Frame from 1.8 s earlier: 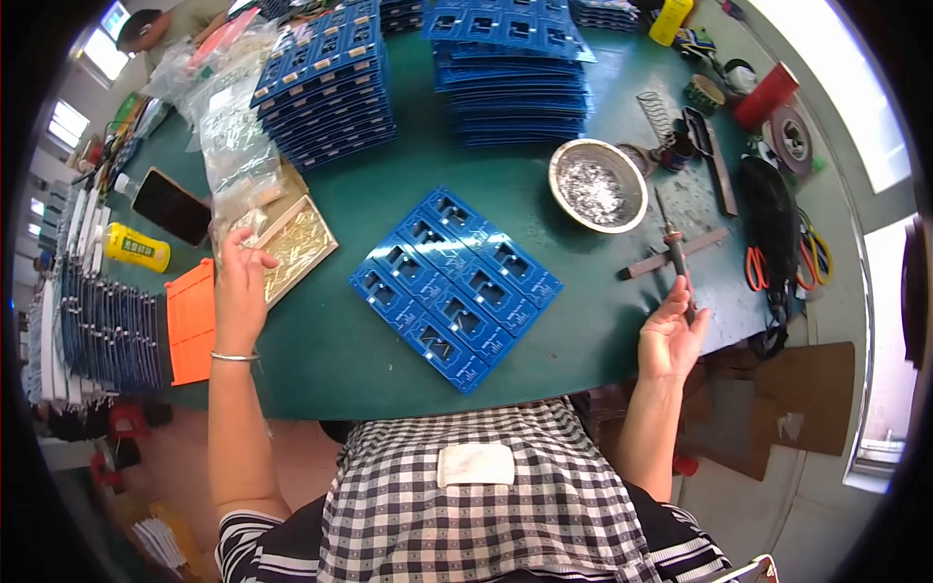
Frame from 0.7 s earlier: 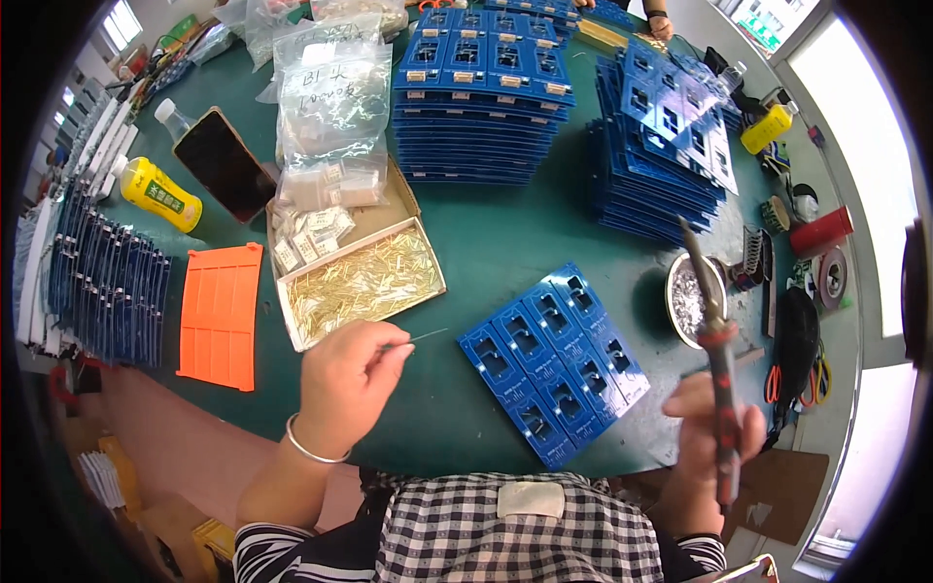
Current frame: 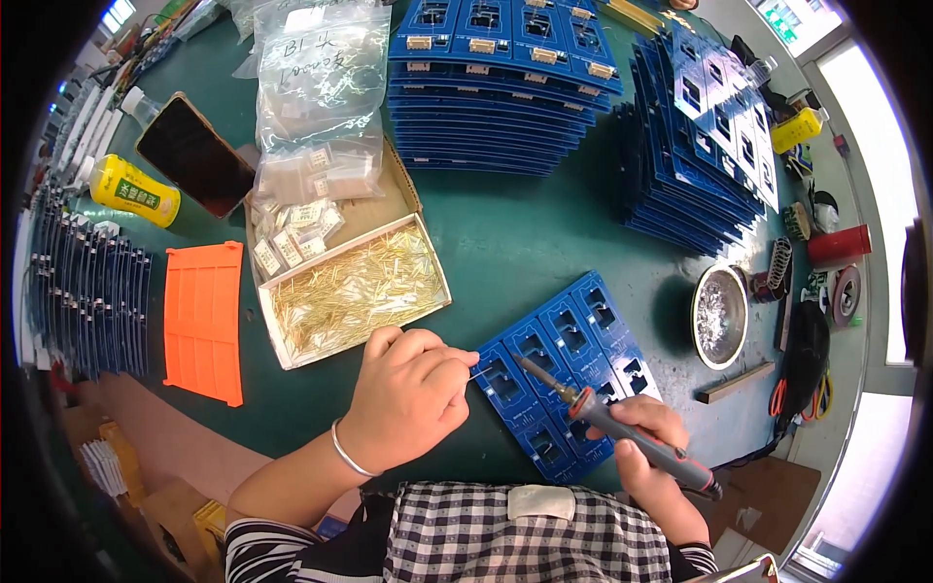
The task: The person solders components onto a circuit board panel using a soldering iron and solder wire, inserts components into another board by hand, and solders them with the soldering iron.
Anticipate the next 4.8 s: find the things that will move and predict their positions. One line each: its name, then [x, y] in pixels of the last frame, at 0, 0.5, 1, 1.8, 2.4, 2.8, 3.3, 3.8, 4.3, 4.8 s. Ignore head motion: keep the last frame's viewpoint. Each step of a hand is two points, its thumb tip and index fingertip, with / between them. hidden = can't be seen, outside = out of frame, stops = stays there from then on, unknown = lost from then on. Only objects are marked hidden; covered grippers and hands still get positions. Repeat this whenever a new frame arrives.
grey and red soldering iron: [615, 424] [593, 425] [585, 429] [611, 410] [646, 397] [637, 391] [636, 393] [667, 369] [661, 364] [671, 385]
thin silver solder wire: [477, 373] [481, 365] [482, 364] [514, 341] [518, 336] [543, 316] [545, 319] [577, 293] [577, 292] [586, 306]
left hand: [446, 387]/[449, 389] [450, 379]/[455, 382] [451, 380]/[456, 382] [484, 350]/[491, 350] [493, 341]/[499, 342] [519, 321]/[524, 323] [522, 325]/[528, 322] [555, 294]/[562, 291] [558, 294]/[563, 291] [569, 307]/[569, 311]
right hand: [613, 445]/[618, 410] [580, 438]/[586, 409] [570, 445]/[582, 415] [595, 428]/[608, 397] [632, 414]/[641, 384] [622, 406]/[633, 373] [621, 408]/[632, 376] [654, 380]/[659, 352] [646, 374]/[652, 345] [655, 395]/[666, 367]

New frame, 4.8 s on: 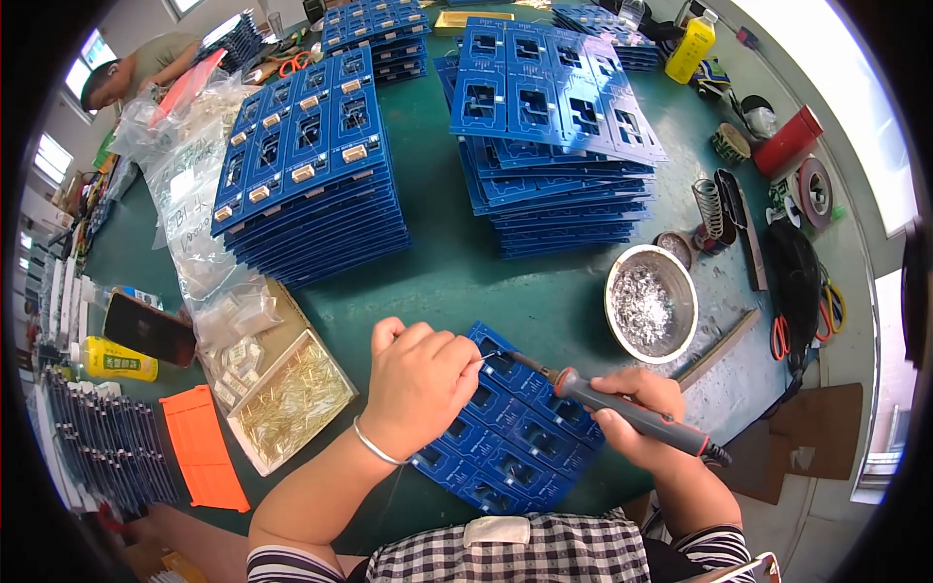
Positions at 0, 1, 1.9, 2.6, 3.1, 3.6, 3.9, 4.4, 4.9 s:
grey and red soldering iron: [608, 404] [606, 411] [591, 429] [580, 440] [534, 470] [559, 471] [552, 467] [551, 471] [530, 492]
thin silver solder wire: [487, 356] [463, 369] [469, 388] [472, 397] [511, 492] [416, 432] [423, 433] [433, 441] [402, 462]
left hand: [471, 363]/[469, 367] [452, 372]/[447, 373] [454, 393]/[453, 395] [457, 403]/[453, 405] [502, 502]/[499, 495] [396, 446]/[391, 447] [402, 448]/[397, 449] [409, 452]/[404, 454] [379, 476]/[376, 479]

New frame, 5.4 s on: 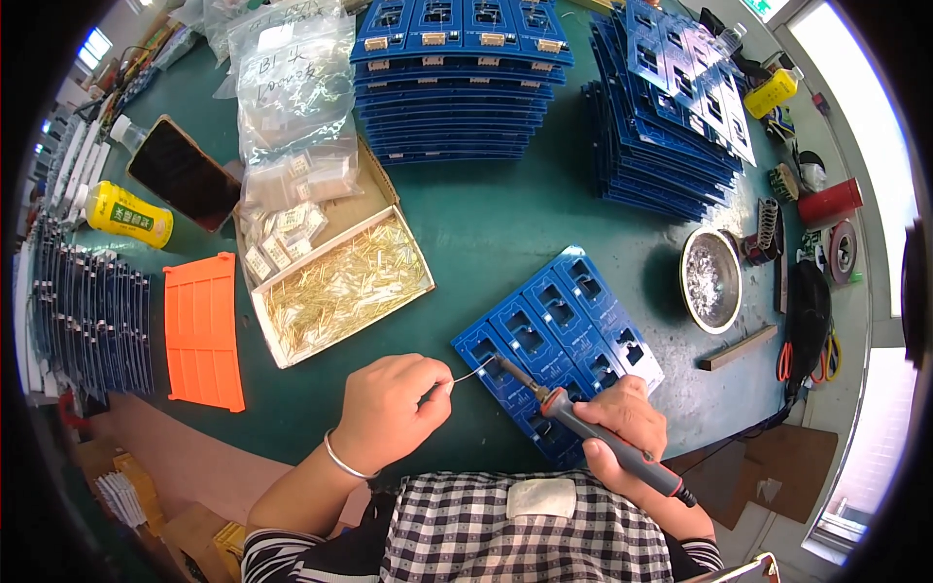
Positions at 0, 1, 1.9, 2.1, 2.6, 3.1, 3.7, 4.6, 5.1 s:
grey and red soldering iron: [586, 429] [594, 445] [590, 427] [590, 427] [597, 418] [592, 418] [608, 413] [629, 405] [737, 394]
thin silver solder wire: [466, 376] [474, 395] [476, 384] [475, 380] [471, 372] [472, 374] [464, 372] [463, 365] [472, 366]
right hand: [578, 444]/[581, 412] [587, 459]/[587, 430] [580, 441]/[581, 410] [580, 441]/[581, 410] [590, 434]/[588, 401] [584, 433]/[584, 401] [601, 430]/[599, 397] [630, 425]/[629, 391] [726, 401]/[745, 379]

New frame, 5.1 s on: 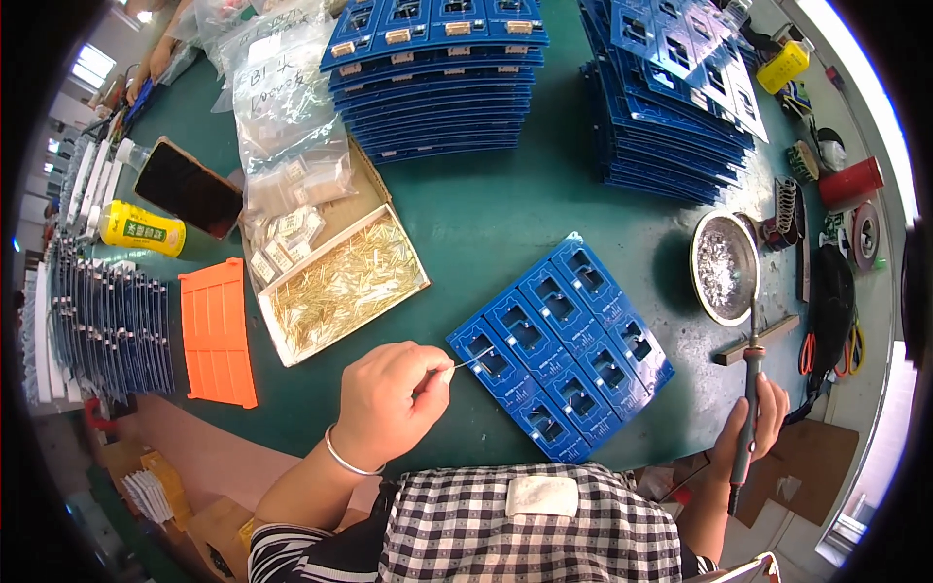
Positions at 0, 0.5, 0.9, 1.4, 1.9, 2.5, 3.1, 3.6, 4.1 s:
grey and red soldering iron: [751, 391] [628, 418] [620, 416] [657, 391] [644, 390] [676, 373] [672, 369] [669, 366] [701, 388]
thin silver solder wire: [468, 361] [503, 363] [508, 360] [524, 339] [540, 329] [570, 297] [566, 297] [570, 296] [606, 330]
left hand: [438, 373]/[440, 370] [474, 369]/[476, 369] [481, 367]/[482, 368] [495, 348]/[498, 346] [515, 336]/[518, 335] [544, 308]/[546, 305] [543, 306]/[548, 300] [549, 303]/[551, 300] [583, 333]/[592, 329]
right hand: [740, 397]/[760, 374] [624, 438]/[628, 407] [613, 433]/[619, 402] [651, 411]/[654, 382] [636, 408]/[641, 377] [666, 384]/[671, 355] unknown

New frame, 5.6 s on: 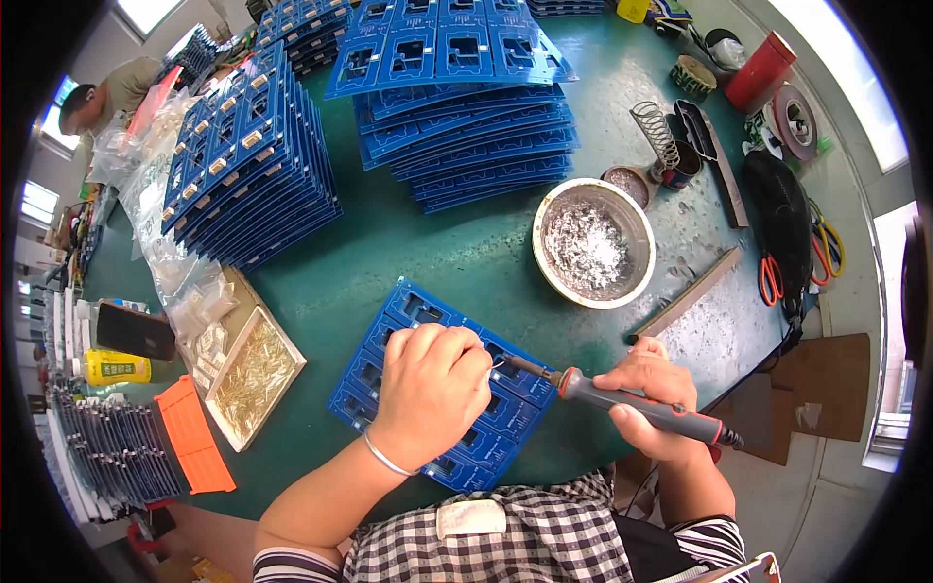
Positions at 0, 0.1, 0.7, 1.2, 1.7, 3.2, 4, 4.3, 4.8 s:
grey and red soldering iron: [614, 401] [615, 401] [626, 414] [628, 415] [592, 439] [617, 442] [600, 456] [665, 380] [612, 452]
thin silver solder wire: [497, 363] [495, 366] [508, 383] [488, 383] [464, 401] [471, 407] [485, 410] hidden hidden
left hand: [481, 373]/[482, 370] [475, 374]/[476, 371] [491, 390]/[490, 389] [464, 396]/[463, 390] [448, 407]/[445, 410] [458, 412]/[452, 417] [466, 420]/[466, 419] [485, 454]/[489, 451] [486, 452]/[492, 443]
right hand: [606, 416]/[603, 385] [607, 414]/[602, 387] [620, 427]/[615, 402] [619, 427]/[616, 399] [589, 453]/[584, 425] [606, 460]/[603, 432] [595, 469]/[593, 443] [653, 397]/[673, 362] [611, 468]/[605, 435]

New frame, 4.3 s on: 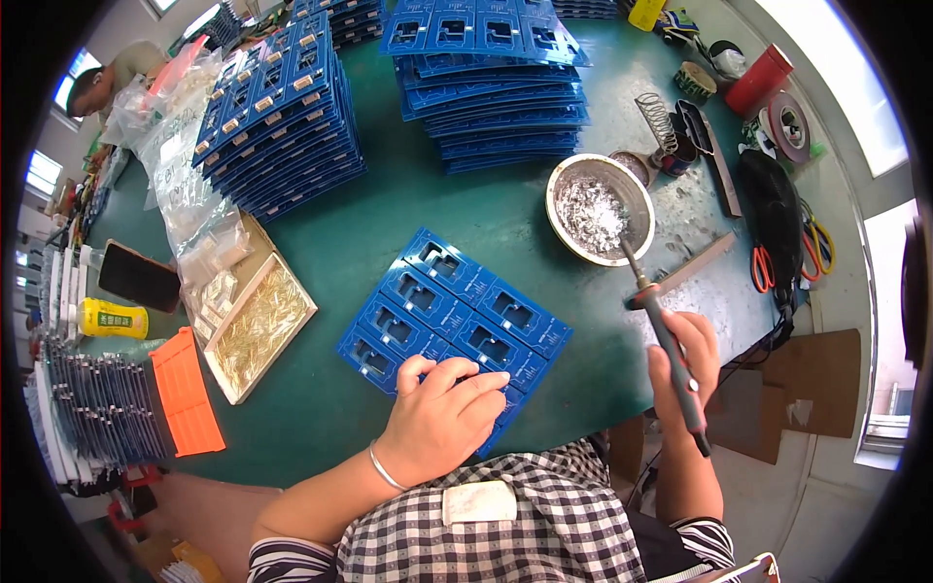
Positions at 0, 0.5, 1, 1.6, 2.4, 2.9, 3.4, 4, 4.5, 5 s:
grey and red soldering iron: [665, 338] [617, 407] [607, 406] [659, 285] [591, 414] [566, 412] [560, 411] [577, 412] [542, 437] [532, 441]
thin silver solder wire: hidden hidden hidden [467, 393] [435, 377] [440, 372] [445, 370] [438, 373] [422, 402] [425, 401]
left hand: [489, 412]/[494, 406] [490, 410]/[497, 399] [491, 411]/[497, 400] [449, 403]/[448, 396] [419, 382]/[414, 379] [424, 377]/[423, 375] [427, 376]/[426, 373] [420, 378]/[420, 376] [404, 408]/[404, 407] [410, 407]/[409, 404]
right hand: [654, 354]/[673, 320] [616, 423]/[609, 391] [602, 419]/[596, 390] [647, 293]/[655, 259] [589, 433]/[584, 403] [563, 423]/[562, 397] [556, 421]/[553, 396] [576, 428]/[572, 401] [541, 455]/[538, 425] [530, 455]/[526, 427]

